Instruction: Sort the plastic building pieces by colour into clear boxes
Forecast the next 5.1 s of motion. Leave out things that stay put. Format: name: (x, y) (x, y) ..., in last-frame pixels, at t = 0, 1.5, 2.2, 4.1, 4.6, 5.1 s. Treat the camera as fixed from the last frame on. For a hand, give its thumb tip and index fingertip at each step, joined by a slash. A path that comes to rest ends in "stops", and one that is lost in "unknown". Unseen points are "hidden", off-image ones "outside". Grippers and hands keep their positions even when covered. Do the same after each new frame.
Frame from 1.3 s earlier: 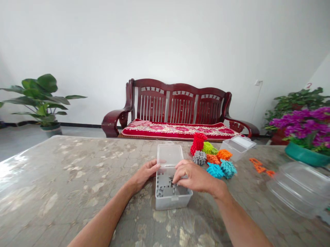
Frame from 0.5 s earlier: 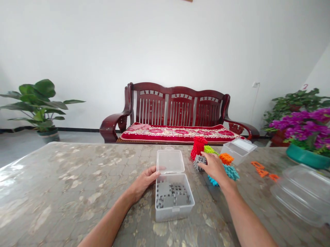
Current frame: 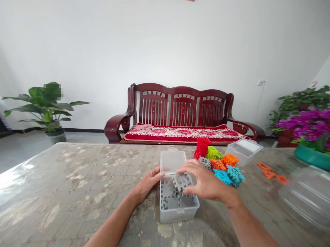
grey building piece: (182, 182) (181, 191) (181, 191) hidden hidden hidden
grey building piece: hidden (204, 161) (204, 163) (172, 192) hidden hidden
grey building piece: hidden hidden hidden hidden (184, 175) (172, 197)
right hand: (185, 190)/(177, 173) (204, 165)/(201, 157) (205, 164)/(201, 157) unknown

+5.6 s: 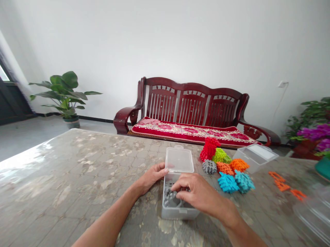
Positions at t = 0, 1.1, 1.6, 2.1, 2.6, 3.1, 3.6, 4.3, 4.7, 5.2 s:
grey building piece: hidden (210, 165) (210, 165) (198, 171) (186, 194) (180, 194) (179, 196) (179, 194) hidden hidden
right hand: (179, 194)/(170, 193) (211, 167)/(210, 159) (209, 168)/(208, 160) (197, 179)/(190, 162) (185, 189)/(180, 182) (174, 199)/(174, 189) (179, 195)/(178, 197) (178, 194)/(177, 194) (205, 165)/(202, 164) (210, 169)/(210, 163)

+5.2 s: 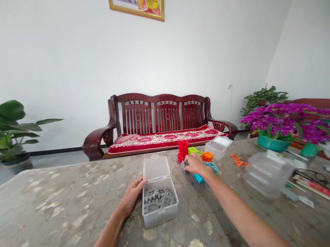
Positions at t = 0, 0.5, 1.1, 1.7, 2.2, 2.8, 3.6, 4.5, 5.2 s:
grey building piece: (185, 165) (185, 165) (167, 182) (168, 195) (168, 197) (168, 197) hidden hidden hidden
grey building piece: hidden hidden hidden hidden (185, 165) (184, 166) (159, 196) hidden hidden
right hand: (187, 168)/(186, 162) (188, 167)/(186, 161) (171, 189)/(164, 178) (169, 189)/(164, 195) (184, 165)/(182, 162) (187, 169)/(184, 163) (159, 199)/(152, 199) (187, 169)/(182, 162) (187, 171)/(182, 164)

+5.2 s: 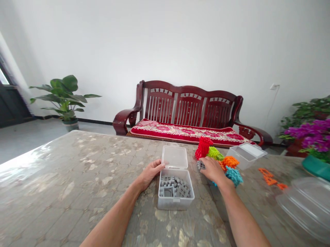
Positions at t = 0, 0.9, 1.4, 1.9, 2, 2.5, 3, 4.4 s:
grey building piece: (201, 165) (180, 186) (181, 187) (181, 187) (181, 187) (181, 187) hidden hidden
grey building piece: hidden hidden hidden (201, 164) (200, 165) (200, 164) (173, 184) (173, 188)
right hand: (204, 169)/(199, 161) (187, 183)/(180, 184) (188, 175)/(182, 178) (204, 171)/(199, 161) (204, 171)/(198, 162) (200, 169)/(197, 161) (176, 189)/(169, 177) (203, 169)/(198, 165)

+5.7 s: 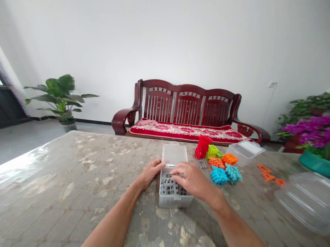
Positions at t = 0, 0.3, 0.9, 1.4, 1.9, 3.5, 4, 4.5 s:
grey building piece: (203, 164) (199, 166) (193, 169) (195, 163) (184, 182) (182, 184) hidden hidden
left hand: (167, 164)/(168, 165) (166, 164)/(168, 165) (166, 164)/(168, 164) (166, 164)/(168, 164) (166, 164)/(169, 164) (162, 159)/(167, 155) (169, 171)/(165, 174) (171, 177)/(171, 176)
right hand: (175, 174)/(171, 175) (199, 162)/(196, 160) (193, 173)/(186, 163) (193, 168)/(192, 162) (185, 184)/(178, 180) (202, 151)/(193, 152) (188, 164)/(179, 159) (176, 204)/(174, 167)

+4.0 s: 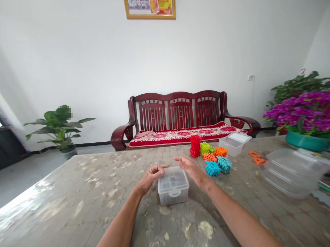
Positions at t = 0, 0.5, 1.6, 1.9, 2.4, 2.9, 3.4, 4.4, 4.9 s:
clear plastic box with hinged lid: (173, 186) (172, 189) (168, 172) (165, 166) (161, 151) (159, 148) stops
left hand: (165, 171)/(162, 176) (167, 177)/(167, 176) (160, 179)/(165, 164) (167, 174)/(169, 158) (163, 154)/(165, 146) (161, 152)/(163, 144) (162, 153)/(162, 141) (163, 189)/(164, 177) (162, 189)/(163, 178)
right hand: (178, 162)/(173, 160) (174, 199)/(170, 169) (185, 191)/(182, 171) (185, 190)/(180, 176) (184, 190)/(176, 184) (184, 193)/(175, 186) (181, 191)/(176, 186) (271, 170)/(264, 166) (318, 165)/(311, 167)

